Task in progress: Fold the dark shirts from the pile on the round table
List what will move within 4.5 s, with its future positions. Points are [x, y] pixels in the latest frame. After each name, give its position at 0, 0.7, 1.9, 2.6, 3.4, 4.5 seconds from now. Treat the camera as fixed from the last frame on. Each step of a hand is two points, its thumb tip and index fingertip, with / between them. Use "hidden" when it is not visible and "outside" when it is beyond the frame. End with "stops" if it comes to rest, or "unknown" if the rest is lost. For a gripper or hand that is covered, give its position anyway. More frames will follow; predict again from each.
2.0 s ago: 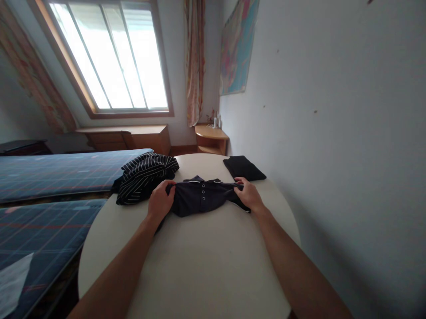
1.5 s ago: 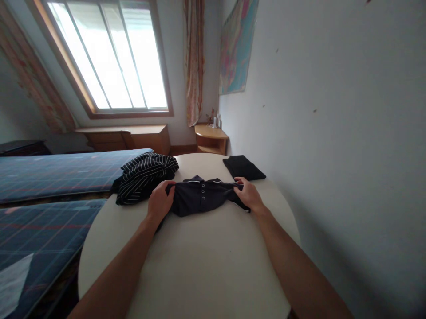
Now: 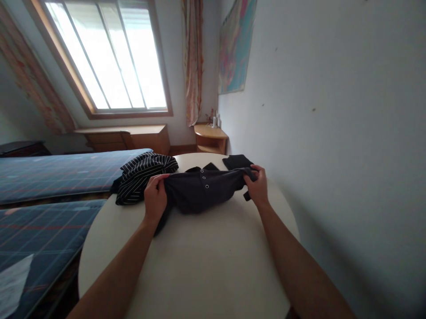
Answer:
left hand: [162, 179]/[170, 176] [169, 196]/[172, 185] [172, 199]/[168, 191] [165, 195]/[168, 189] [167, 190]/[166, 189] [164, 186]/[164, 182]
right hand: [244, 175]/[251, 166] [238, 184]/[242, 171] [242, 179]/[243, 171] stops

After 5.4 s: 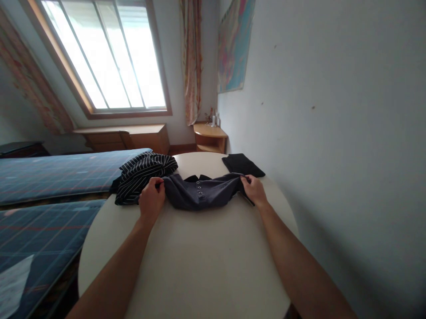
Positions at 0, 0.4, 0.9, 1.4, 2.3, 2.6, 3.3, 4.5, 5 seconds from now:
left hand: [162, 184]/[162, 181] [162, 184]/[162, 181] [162, 184]/[162, 182] [162, 184]/[162, 182] [161, 183]/[163, 175] [171, 192]/[165, 182] [174, 190]/[169, 182] [174, 190]/[171, 179] [172, 188]/[169, 178]
right hand: [242, 176]/[241, 178] [242, 176]/[241, 178] [242, 176]/[241, 178] [242, 176]/[241, 178] [239, 177]/[245, 165] [238, 183]/[241, 171] [242, 183]/[239, 170] [238, 183]/[237, 171] [237, 183]/[236, 171]

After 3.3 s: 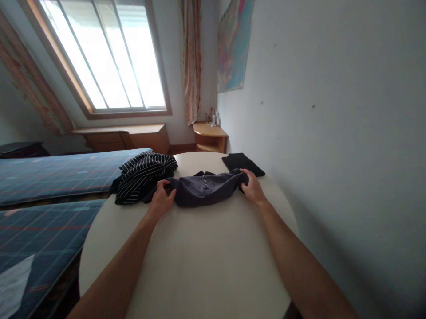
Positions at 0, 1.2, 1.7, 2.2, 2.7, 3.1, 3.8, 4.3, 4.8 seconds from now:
dark navy polo shirt with white trim: [203, 189] [203, 189] [203, 189] [204, 189] [203, 189] [204, 190] [202, 191] [195, 197] [194, 200]
left hand: [175, 189]/[169, 181] [174, 189]/[171, 178] [172, 187]/[170, 178] [172, 187]/[169, 177] [178, 188]/[176, 174] [182, 199]/[183, 182] [178, 193]/[180, 193] [145, 173]/[145, 171] [175, 187]/[175, 182]
right hand: [243, 183]/[240, 170] [238, 183]/[237, 170] [238, 183]/[237, 170] [238, 183]/[236, 170] [237, 183]/[236, 170] [233, 190]/[232, 176] [228, 191]/[226, 177] [239, 174]/[236, 173] [215, 209]/[217, 198]

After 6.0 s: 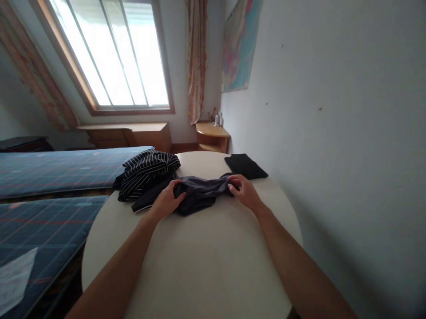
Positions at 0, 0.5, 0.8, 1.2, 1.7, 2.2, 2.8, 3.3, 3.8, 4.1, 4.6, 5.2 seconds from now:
left hand: [184, 193]/[182, 182] [184, 200]/[185, 194] [182, 189]/[182, 188] [182, 189]/[182, 189] [181, 189]/[180, 188] [193, 204]/[193, 196] [187, 199]/[192, 199] [179, 189]/[184, 188] [191, 203]/[190, 193] [189, 200]/[189, 196] [188, 192]/[188, 193] [192, 204]/[192, 200]
right hand: [229, 186]/[228, 180] [232, 178]/[230, 179] [238, 176]/[238, 179] [214, 207]/[211, 194] [243, 175]/[240, 173] [233, 181]/[232, 171] [239, 182]/[233, 175] [246, 178]/[242, 175] [246, 176]/[244, 178] [246, 176]/[244, 176] [248, 174]/[246, 176] [256, 175]/[256, 168]

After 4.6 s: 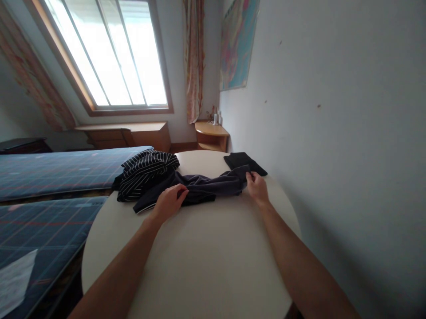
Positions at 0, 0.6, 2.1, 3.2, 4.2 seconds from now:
left hand: [188, 191]/[187, 193] [192, 204]/[192, 200] [193, 202]/[199, 201] [194, 196]/[195, 197] [198, 203]/[203, 202]
right hand: [247, 172]/[245, 174] [255, 173]/[256, 167] [259, 176]/[256, 172] [213, 200]/[214, 200] [212, 198]/[212, 197]

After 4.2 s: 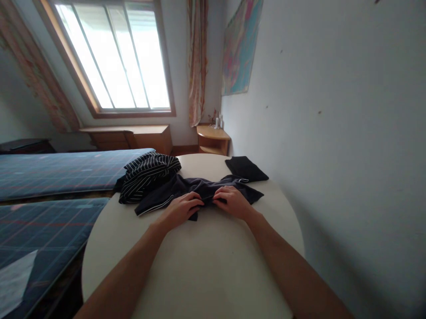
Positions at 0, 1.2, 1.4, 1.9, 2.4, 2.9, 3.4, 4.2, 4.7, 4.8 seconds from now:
dark navy polo shirt with white trim: [203, 191] [200, 193] [201, 193] [204, 223] [205, 228] [206, 246] [207, 247] stops
left hand: [199, 207]/[204, 206] [183, 197]/[190, 188] [181, 192]/[185, 189] [194, 211]/[196, 217] [201, 221]/[206, 218] [208, 221]/[213, 214] [192, 208]/[196, 198] [211, 232]/[209, 233] [206, 206]/[209, 196] [204, 202]/[205, 191]
right hand: [213, 202]/[213, 201] [225, 189]/[221, 186] [227, 187]/[224, 184] [215, 254]/[209, 252] [223, 207]/[219, 201] [218, 199]/[215, 190] [222, 197]/[219, 194] [214, 203]/[204, 195] [222, 191]/[218, 189] [224, 188]/[220, 186]

